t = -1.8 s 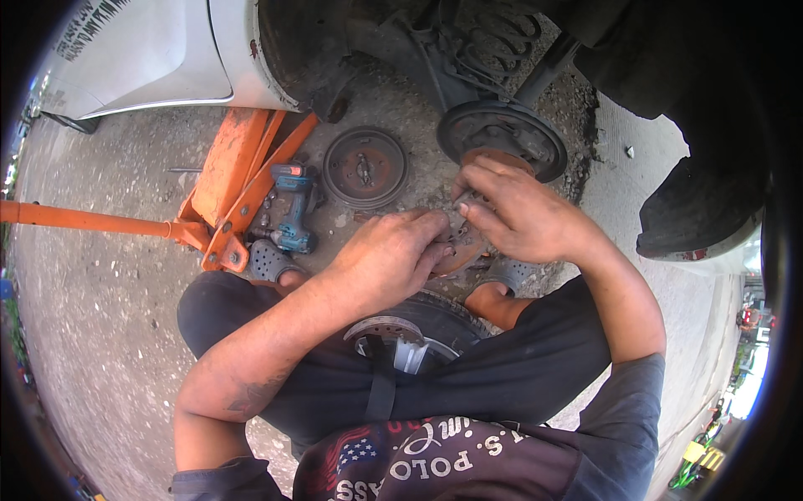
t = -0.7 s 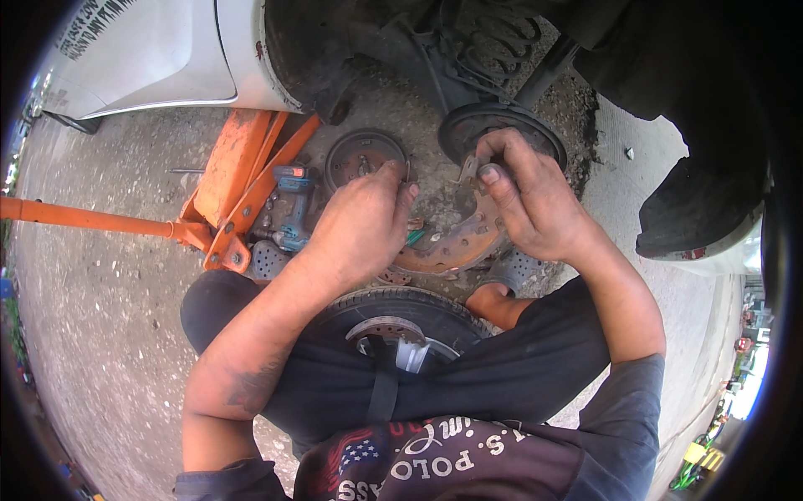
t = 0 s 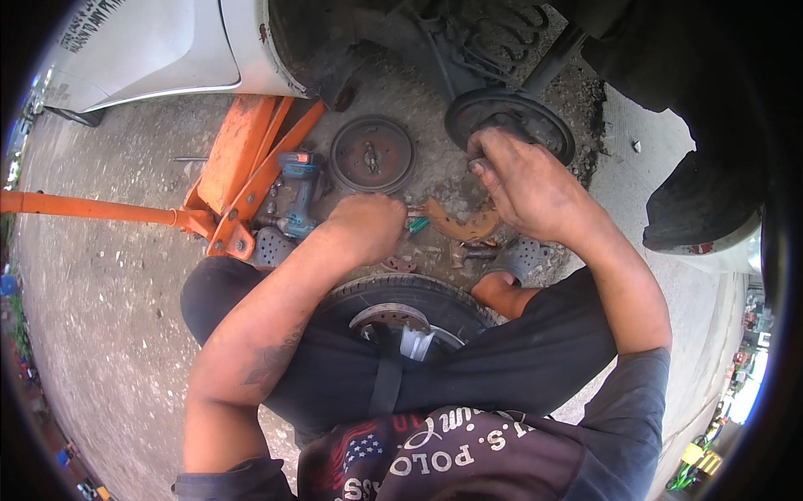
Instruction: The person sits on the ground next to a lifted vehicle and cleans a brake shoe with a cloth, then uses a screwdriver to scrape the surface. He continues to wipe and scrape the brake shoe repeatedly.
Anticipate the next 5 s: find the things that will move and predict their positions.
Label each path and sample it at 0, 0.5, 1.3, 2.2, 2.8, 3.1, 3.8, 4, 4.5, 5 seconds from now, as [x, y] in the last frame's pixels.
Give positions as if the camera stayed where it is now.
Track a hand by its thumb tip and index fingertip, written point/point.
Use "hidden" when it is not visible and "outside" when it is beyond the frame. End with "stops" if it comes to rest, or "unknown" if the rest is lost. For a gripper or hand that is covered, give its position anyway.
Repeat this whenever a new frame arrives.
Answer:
rusty curved brake shoe with white printed lining: [483, 218] [476, 223] [437, 229] [437, 228] [437, 232] [437, 234] [438, 222] [438, 224] [378, 139] [385, 133]
left hand: [395, 230]/[386, 222] [470, 260]/[448, 216] [418, 252]/[412, 217] [411, 240]/[417, 204] [417, 248]/[417, 210] [418, 252]/[413, 214] [414, 243]/[411, 206] [416, 244]/[411, 205] [404, 188]/[396, 180] [329, 142]/[329, 127]
right hand: [481, 169]/[478, 150] [485, 153]/[486, 136] [477, 204]/[478, 183] [483, 214]/[455, 189] [489, 219]/[455, 197] [487, 218]/[456, 198] [490, 202]/[466, 185] [478, 197]/[462, 182] [412, 190]/[407, 167] [378, 190]/[384, 151]

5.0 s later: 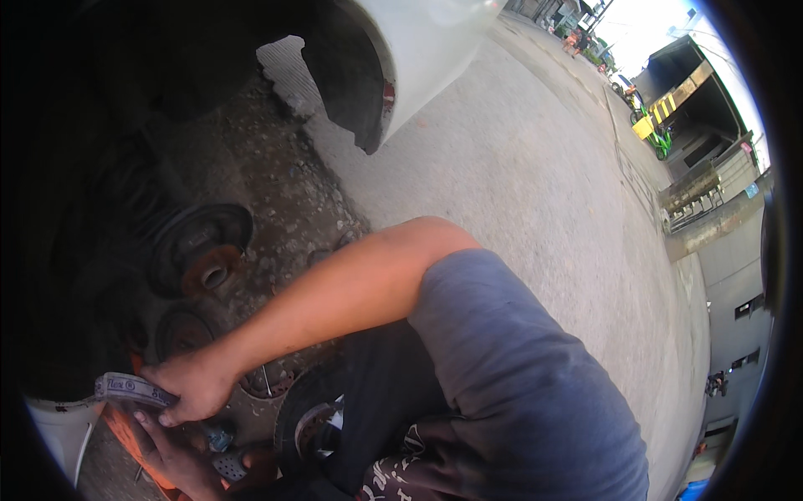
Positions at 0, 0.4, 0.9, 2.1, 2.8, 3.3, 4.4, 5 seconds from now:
rusty curved brake shoe with white printed lining: [136, 390] [142, 393] [144, 372] [144, 358] [141, 370] [149, 360] [155, 361] [155, 375]
left hand: [137, 416]/[133, 398] [146, 416]/[134, 410] [141, 407]/[131, 410] [155, 390]/[158, 387] [139, 405]/[139, 397] [144, 408]/[151, 396] [155, 394]/[131, 382] [166, 398]/[127, 387]
right hand: [166, 425]/[152, 390] [168, 416]/[164, 393] [168, 399]/[150, 368] [163, 368]/[160, 339] [171, 383]/[141, 350] [170, 370]/[128, 348] [179, 377]/[142, 344] [177, 390]/[140, 364]

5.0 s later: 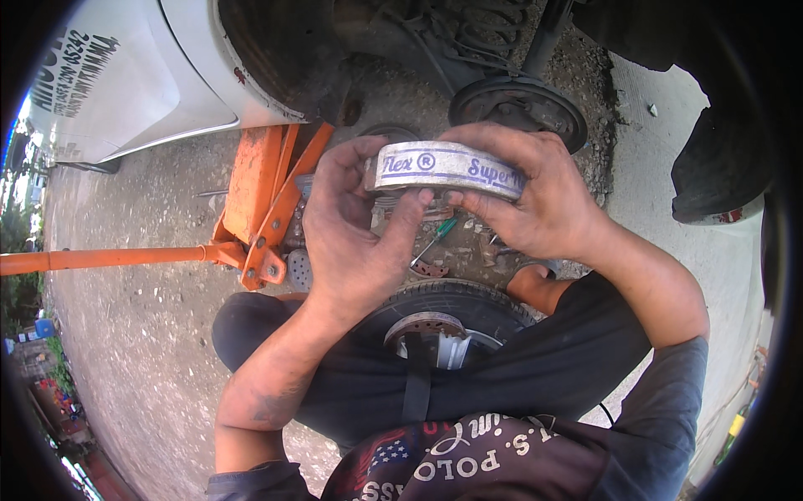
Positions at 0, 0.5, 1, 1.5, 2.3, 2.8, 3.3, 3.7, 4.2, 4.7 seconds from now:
rusty curved brake shoe with white printed lining: [445, 169] [440, 155] [443, 157] [444, 196] [453, 210] [447, 206] [448, 208] [450, 207] [443, 192] [443, 194]
left hand: [423, 196]/[383, 141] [419, 176]/[405, 145] [419, 183]/[406, 150] [412, 174]/[398, 158] [432, 200]/[429, 187] [373, 150]/[364, 137] [375, 153]/[369, 144] [381, 156]/[362, 147] [410, 176]/[362, 147] [407, 170]/[376, 163]
right hand: [454, 206]/[443, 145] [434, 179]/[436, 157] [439, 194]/[433, 161] [441, 211]/[431, 176] [452, 189]/[435, 163] [447, 192]/[437, 149] [449, 191]/[443, 146] [449, 198]/[441, 147] [451, 202]/[443, 149] [444, 203]/[442, 160]

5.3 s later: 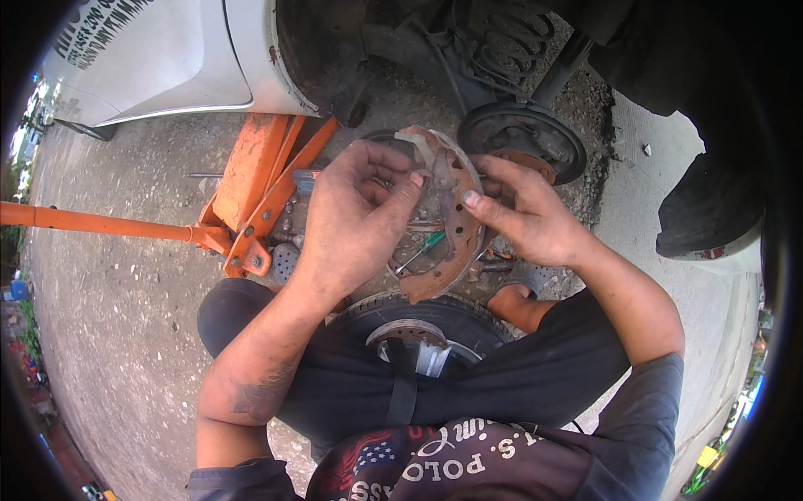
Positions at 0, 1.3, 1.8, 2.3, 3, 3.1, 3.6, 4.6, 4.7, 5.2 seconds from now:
rusty curved brake shoe with white printed lining: [462, 223] [461, 226] [430, 258] [411, 260] [413, 295] [411, 298] [414, 290] [420, 284] [421, 283] [399, 284]
left hand: [418, 180]/[402, 168] [460, 209]/[447, 171] [430, 173]/[437, 186] [398, 158]/[430, 185] [297, 160]/[437, 235] [306, 155]/[420, 244] [329, 141]/[437, 227] [424, 161]/[455, 210] [424, 163]/[451, 211] [367, 133]/[415, 191]
right hand: [463, 197]/[456, 169] [469, 204]/[452, 192] [463, 192]/[447, 192] [462, 216]/[444, 190] [460, 274]/[431, 242] [459, 281]/[424, 242] [457, 254]/[442, 231] [458, 225]/[447, 214] [459, 227]/[449, 215] [452, 228]/[450, 223]

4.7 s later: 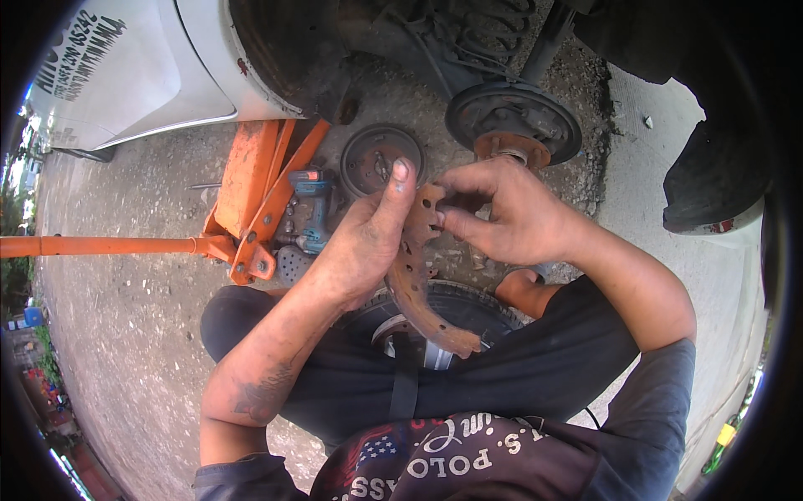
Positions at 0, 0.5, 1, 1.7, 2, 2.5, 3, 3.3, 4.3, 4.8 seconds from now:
rusty curved brake shoe with white printed lining: [409, 278] [386, 280] [361, 187] [275, 204] [270, 191] [231, 221] [215, 254] [200, 247] [267, 212] [274, 211]
small hooked metal spring: hidden hidden hidden hidden hidden [299, 141] [237, 251] [213, 268] [289, 187] [290, 174]
left hand: [396, 156]/[439, 201] [336, 132]/[398, 184] [294, 106]/[322, 123] [191, 100]/[279, 118] [202, 111]/[285, 136] [115, 157]/[159, 198] [143, 140]/[165, 216] [148, 138]/[171, 216] [195, 104]/[261, 111] [197, 105]/[258, 97]
right hand: [444, 217]/[434, 206] [435, 219]/[435, 214] [475, 233]/[466, 215] [403, 248]/[400, 235] [396, 247]/[395, 231] [294, 160]/[290, 151] [248, 276]/[246, 248] [221, 296]/[221, 266] [303, 203]/[305, 181] [300, 184]/[293, 166]

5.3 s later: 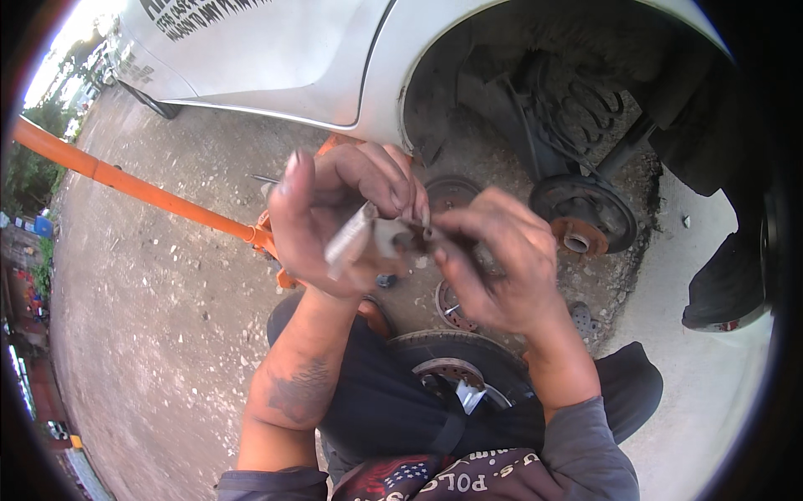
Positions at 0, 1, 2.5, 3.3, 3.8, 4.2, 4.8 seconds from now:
rusty curved brake shoe with white printed lining: [376, 240] [386, 252] [392, 255] [382, 273] [404, 253] [402, 243] [461, 234]
small hooked metal spring: [428, 232] [401, 291] [387, 291] [368, 327] [397, 280] [459, 202] hidden
left hand: [289, 163]/[391, 210] [356, 135]/[369, 204] [359, 131]/[386, 210] [390, 152]/[383, 252] [383, 135]/[405, 208] [300, 139]/[341, 177] [483, 257]/[479, 238]
right hand: [441, 246]/[443, 224] [399, 316]/[423, 309] [379, 317]/[396, 296] [352, 347]/[374, 322] [385, 307]/[404, 283] [464, 213]/[434, 220] [512, 231]/[522, 213]

